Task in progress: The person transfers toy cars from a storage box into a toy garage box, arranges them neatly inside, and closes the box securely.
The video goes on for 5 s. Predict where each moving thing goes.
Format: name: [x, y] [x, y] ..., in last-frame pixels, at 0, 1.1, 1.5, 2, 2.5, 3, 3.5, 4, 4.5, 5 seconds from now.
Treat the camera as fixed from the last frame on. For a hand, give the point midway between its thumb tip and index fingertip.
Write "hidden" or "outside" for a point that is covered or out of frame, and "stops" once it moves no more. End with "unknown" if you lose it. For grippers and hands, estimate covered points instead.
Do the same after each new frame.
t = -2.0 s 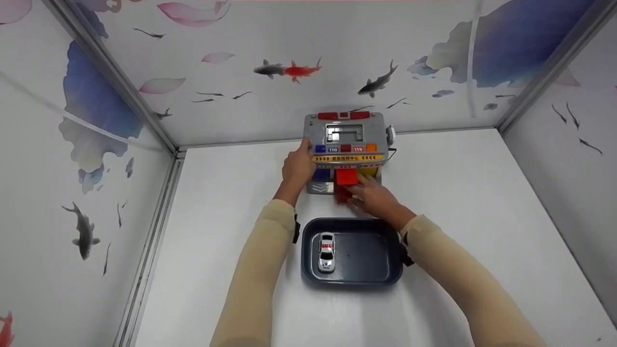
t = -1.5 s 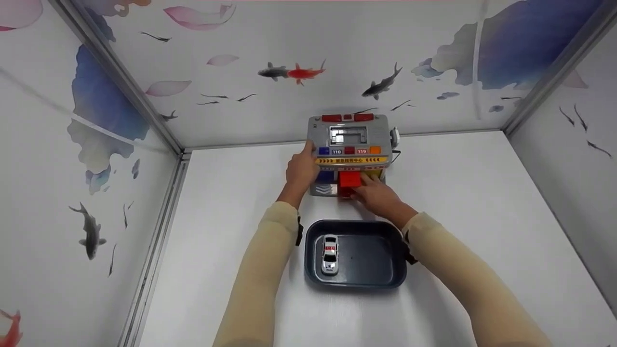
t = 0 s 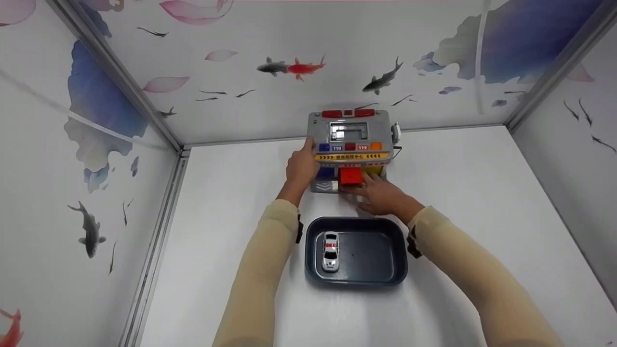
right hand: [354, 199] [357, 194] [356, 194] [355, 192] [357, 193] [359, 197] [363, 199] [365, 192] [358, 176] [356, 169]

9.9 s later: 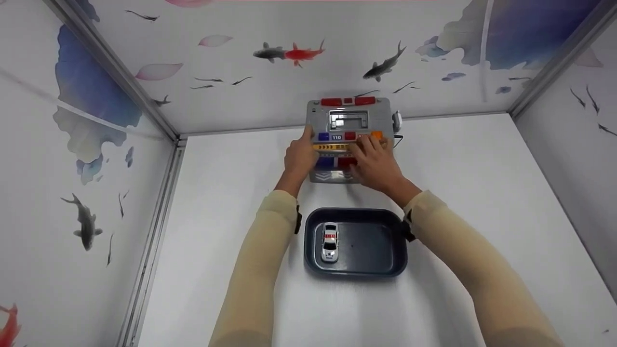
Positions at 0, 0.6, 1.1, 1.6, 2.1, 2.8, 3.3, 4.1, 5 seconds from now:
right hand: [354, 157] [339, 158] [332, 159] [331, 160] [332, 161] [337, 164] [341, 167] [343, 173] [337, 165]

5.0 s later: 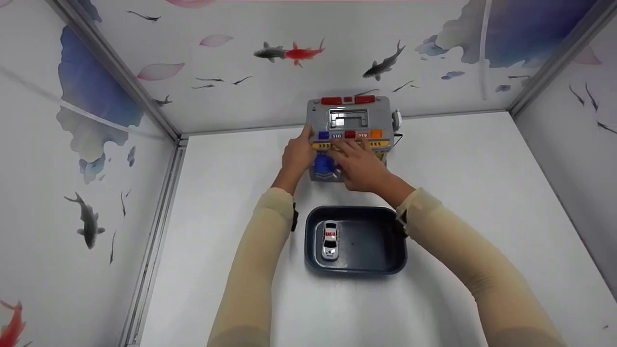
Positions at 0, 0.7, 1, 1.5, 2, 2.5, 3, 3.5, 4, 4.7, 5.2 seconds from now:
white toy police car: [330, 240] [330, 240] [330, 240] [329, 240] [329, 240] [329, 240] [331, 239] [338, 231] [344, 217] [349, 202] [348, 192]
right hand: [337, 164] [336, 208] [335, 228] [329, 245] [328, 248] [329, 250] [330, 249] [337, 242] [343, 227] [346, 210] [345, 200]

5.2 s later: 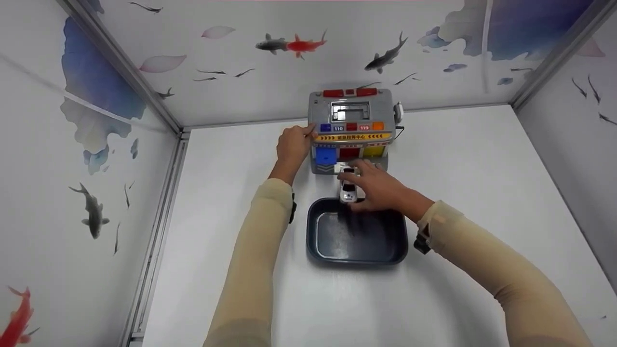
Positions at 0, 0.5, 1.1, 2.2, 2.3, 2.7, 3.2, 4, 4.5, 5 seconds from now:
white toy police car: [349, 184] [347, 177] [345, 174] [331, 179] [331, 180] [329, 177] [328, 173] stops
right hand: [346, 193] [346, 186] [345, 183] [330, 185] [330, 184] [331, 185] [334, 183] [334, 181] [338, 180] [334, 186]

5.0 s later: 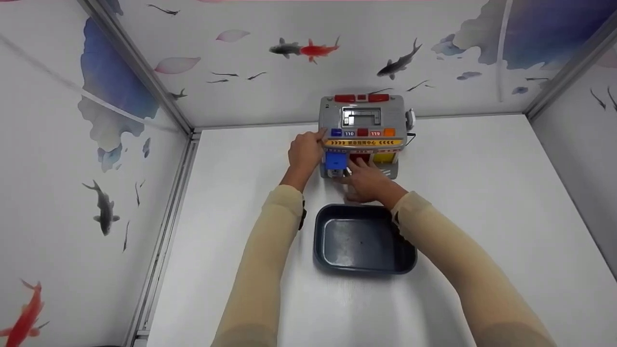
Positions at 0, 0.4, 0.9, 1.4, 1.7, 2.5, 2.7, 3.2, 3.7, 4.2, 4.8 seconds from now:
right hand: [343, 191] [344, 186] [350, 185] [348, 182] [347, 183] [354, 176] [352, 168] [348, 154] stops

